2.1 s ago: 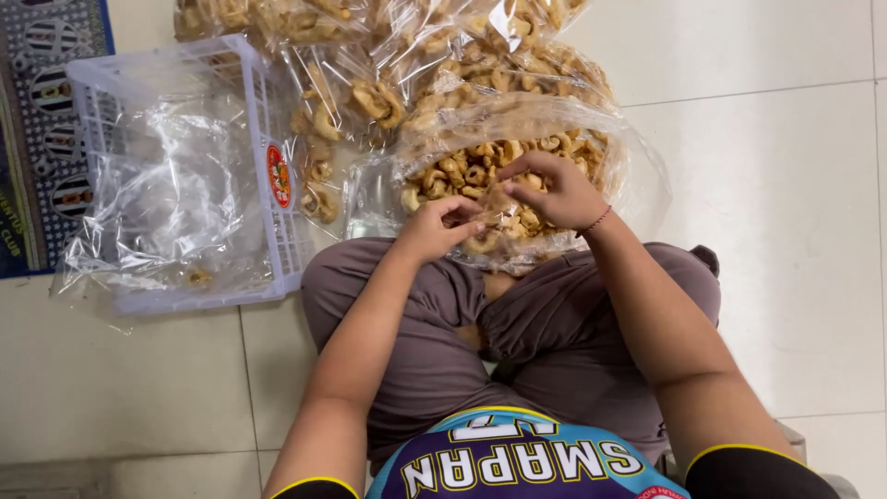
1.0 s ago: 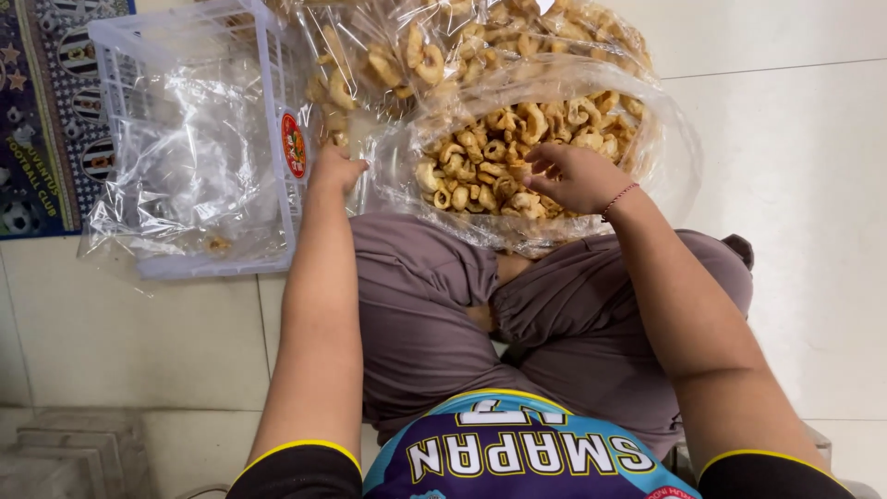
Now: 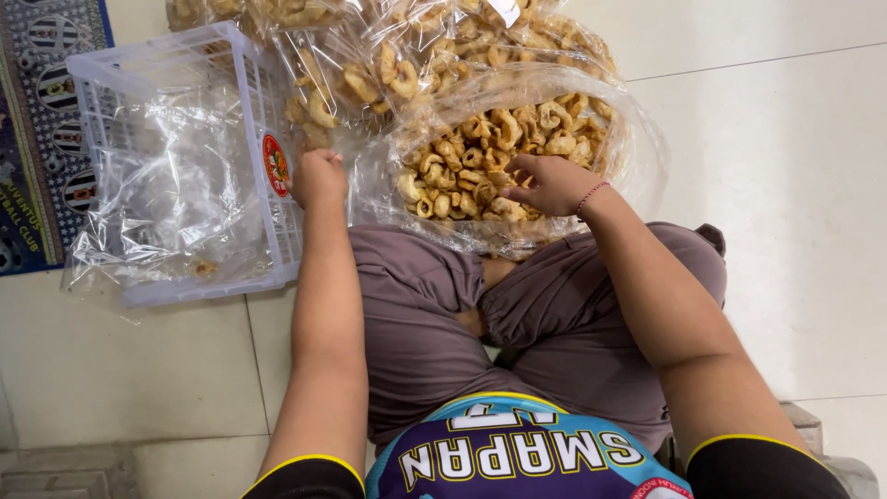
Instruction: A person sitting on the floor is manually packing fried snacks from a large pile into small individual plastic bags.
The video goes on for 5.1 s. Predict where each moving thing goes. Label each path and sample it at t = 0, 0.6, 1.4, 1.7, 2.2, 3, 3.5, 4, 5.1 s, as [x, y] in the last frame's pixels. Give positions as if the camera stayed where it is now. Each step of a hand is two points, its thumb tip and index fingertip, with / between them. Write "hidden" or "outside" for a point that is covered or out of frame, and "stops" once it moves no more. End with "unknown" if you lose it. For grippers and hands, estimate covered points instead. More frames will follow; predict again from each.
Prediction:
small clear plastic bag: [337, 169] [413, 177] [459, 199] [459, 199] [470, 188] [473, 187] [467, 190] [468, 182] [464, 217]
left hand: [337, 159]/[336, 156] [429, 176]/[415, 159] [463, 195]/[447, 182] [460, 194]/[444, 179] [459, 190]/[445, 180] [463, 194]/[450, 182] [454, 185]/[438, 177] [447, 184]/[433, 174] [455, 208]/[464, 197]
right hand: [507, 196]/[511, 175] [505, 196]/[507, 177] [476, 198]/[474, 179] [473, 198]/[480, 188] [493, 172]/[500, 170] [497, 167]/[497, 161] [506, 168]/[505, 171] [522, 160]/[499, 152] [501, 201]/[472, 202]

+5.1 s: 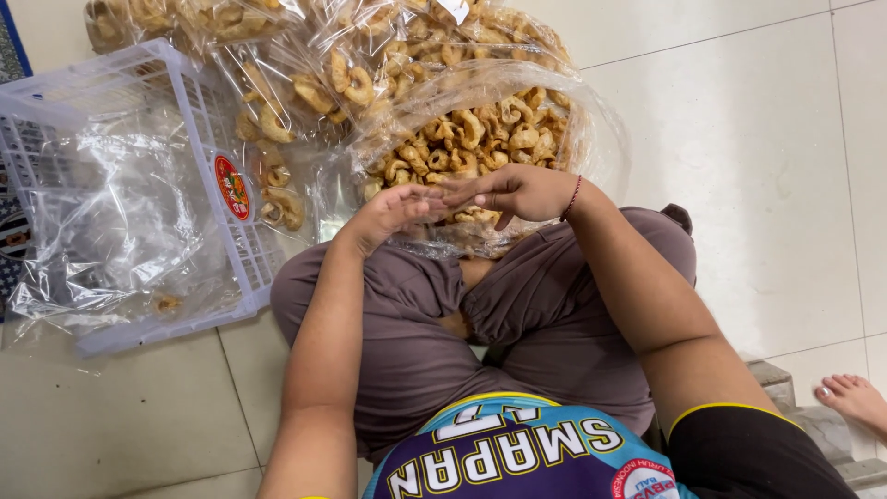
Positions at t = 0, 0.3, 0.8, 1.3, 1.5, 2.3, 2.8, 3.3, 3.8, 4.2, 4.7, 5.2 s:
small clear plastic bag: [438, 216] [437, 220] [422, 187] [431, 187] [432, 183] [438, 166] [435, 166] [436, 161] [435, 160] [435, 163] [425, 186] [432, 207]
curved fried snack piece: hidden hidden [470, 126] [476, 121] [483, 120] [472, 128] [467, 127] [474, 120] [475, 121] [470, 124] [426, 176] [440, 199]
left hand: [428, 208]/[437, 195] [429, 203]/[437, 204] [401, 168]/[404, 175] [409, 177]/[415, 182] [405, 176]/[411, 180] [409, 176]/[413, 184] [405, 173]/[408, 183] [400, 174]/[407, 178] [403, 171]/[410, 184] [405, 173]/[412, 187] [405, 173]/[405, 184] [420, 207]/[433, 182]
right hand: [472, 198]/[444, 201] [475, 203]/[446, 206] [488, 115]/[486, 117] [481, 140]/[476, 124] [494, 120]/[501, 112] [484, 128]/[481, 112] [476, 128]/[483, 110] [490, 116]/[499, 108] [489, 117]/[498, 103] [478, 123]/[488, 109] [466, 132]/[444, 160] [458, 202]/[451, 182]

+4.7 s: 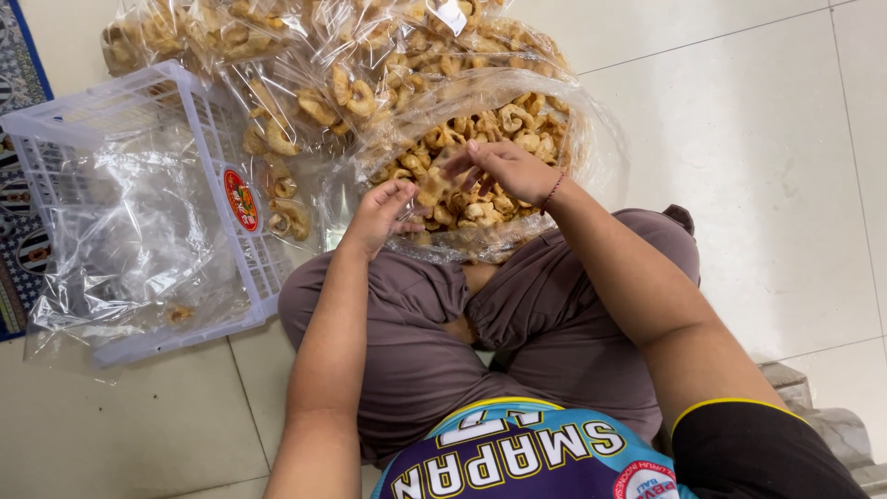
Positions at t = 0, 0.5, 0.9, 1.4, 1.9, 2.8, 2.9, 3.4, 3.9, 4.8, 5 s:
small clear plastic bag: [430, 197] [437, 217] [431, 178] [427, 180] [430, 190] [420, 202] [410, 202] [400, 198] [381, 194] [407, 188] [409, 189]
curved fried snack piece: [431, 187] [445, 209] [446, 168] [425, 179] [425, 193] [394, 198] [393, 199] [382, 198] [354, 191] [378, 190] [383, 191]
left hand: [411, 184]/[412, 195] [426, 218]/[439, 193] [403, 192]/[404, 166] [410, 184]/[403, 170] [430, 201]/[416, 176] [391, 190]/[388, 189] [387, 190]/[392, 186] [371, 183]/[382, 183] [338, 177]/[315, 155] [370, 182]/[372, 166] [378, 183]/[378, 169]
right hand: [468, 143]/[448, 171] [463, 211]/[456, 192] [471, 154]/[470, 152] [450, 179]/[444, 155] [451, 204]/[441, 175] [455, 211]/[433, 201] [473, 163]/[466, 172] [461, 187]/[460, 133] [474, 185]/[480, 169] [482, 168]/[493, 180] [490, 179]/[490, 167]

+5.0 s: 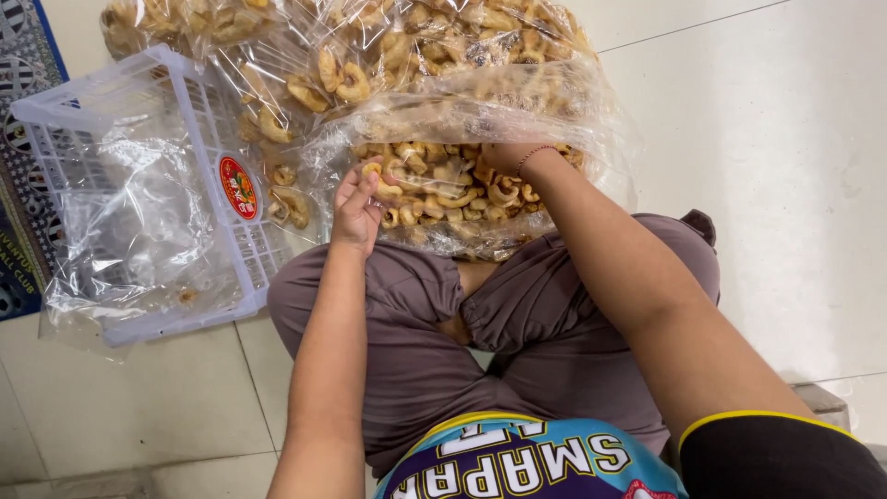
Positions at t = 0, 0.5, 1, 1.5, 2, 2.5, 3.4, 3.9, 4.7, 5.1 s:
small clear plastic bag: [406, 177] [416, 168] [423, 169] [421, 173] [420, 179] [413, 171] outside outside hidden hidden
curved fried snack piece: [380, 180] [386, 175] [401, 182] [398, 186] [401, 185] [390, 181] outside outside hidden hidden
small curled fried snack piece: hidden [484, 134] [447, 153] [426, 155] [416, 171] [408, 166] outside outside hidden hidden
left hand: [372, 173]/[374, 158] [375, 175]/[377, 157] [394, 179]/[390, 164] [408, 188]/[403, 163] [416, 193]/[407, 165] [409, 184]/[399, 163] outside outside outside [290, 204]/[291, 207]
right hand: [490, 165]/[492, 151] [506, 144]/[476, 129] [459, 143]/[448, 139] [446, 137]/[434, 142] [440, 164]/[429, 163] [461, 187]/[451, 124] [560, 34]/[545, 39] [500, 70]/[496, 80] [516, 75]/[513, 73] [490, 137]/[483, 134]

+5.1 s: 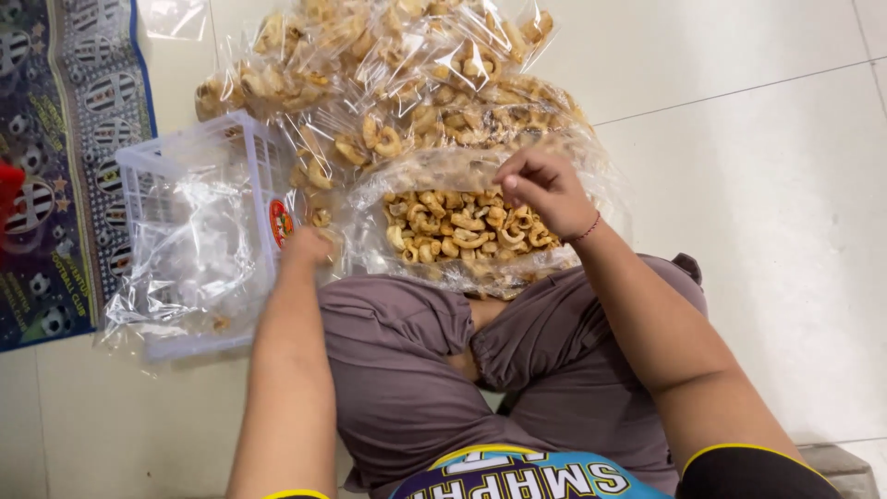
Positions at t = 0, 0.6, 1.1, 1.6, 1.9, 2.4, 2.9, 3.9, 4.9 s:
small clear plastic bag: hidden hidden hidden hidden [378, 230] [371, 218] [487, 236] [486, 225] [492, 228]
left hand: [320, 238]/[319, 241] [366, 255]/[358, 243] [396, 233]/[392, 225] [374, 219]/[375, 226] [378, 239]/[364, 230] [353, 208]/[351, 209] [458, 226]/[462, 219] [419, 211]/[444, 223] [476, 235]/[473, 231]
right hand: [502, 182]/[496, 179] [484, 235]/[482, 227] [484, 258]/[487, 253] [499, 245]/[500, 238] [508, 234]/[510, 223] [503, 213]/[505, 203] [497, 216]/[494, 194] [525, 180]/[520, 189] [509, 209]/[503, 177]

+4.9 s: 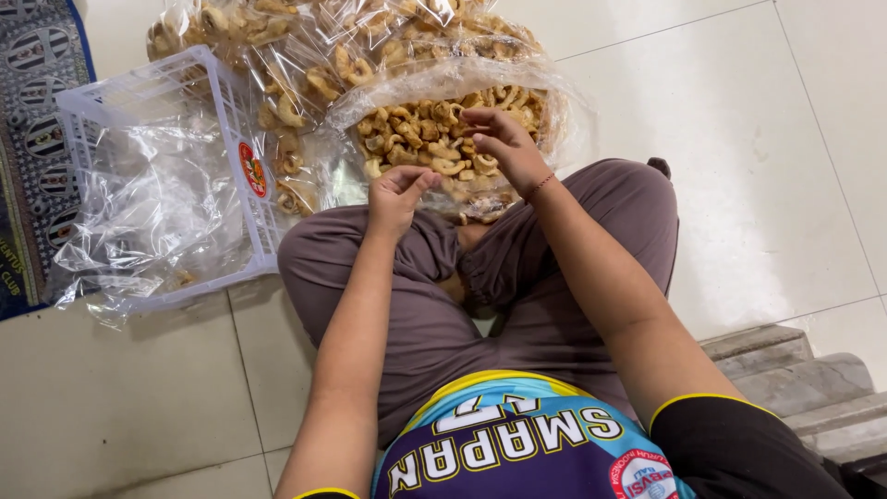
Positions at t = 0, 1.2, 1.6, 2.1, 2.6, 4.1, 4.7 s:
small clear plastic bag: [452, 168] [427, 183] [428, 186] [428, 185] [449, 188] [448, 186] [443, 180]
left hand: [436, 176]/[432, 173] [433, 171]/[416, 175] [432, 171]/[417, 174] [434, 175]/[421, 176] [439, 184]/[426, 176] [430, 180]/[440, 164] [413, 167]/[414, 162]
right hand: [468, 146]/[460, 113] [434, 178]/[436, 176] [434, 181]/[438, 177] [442, 186]/[439, 180] [465, 176]/[457, 171] [468, 174]/[445, 170] [484, 152]/[464, 159]

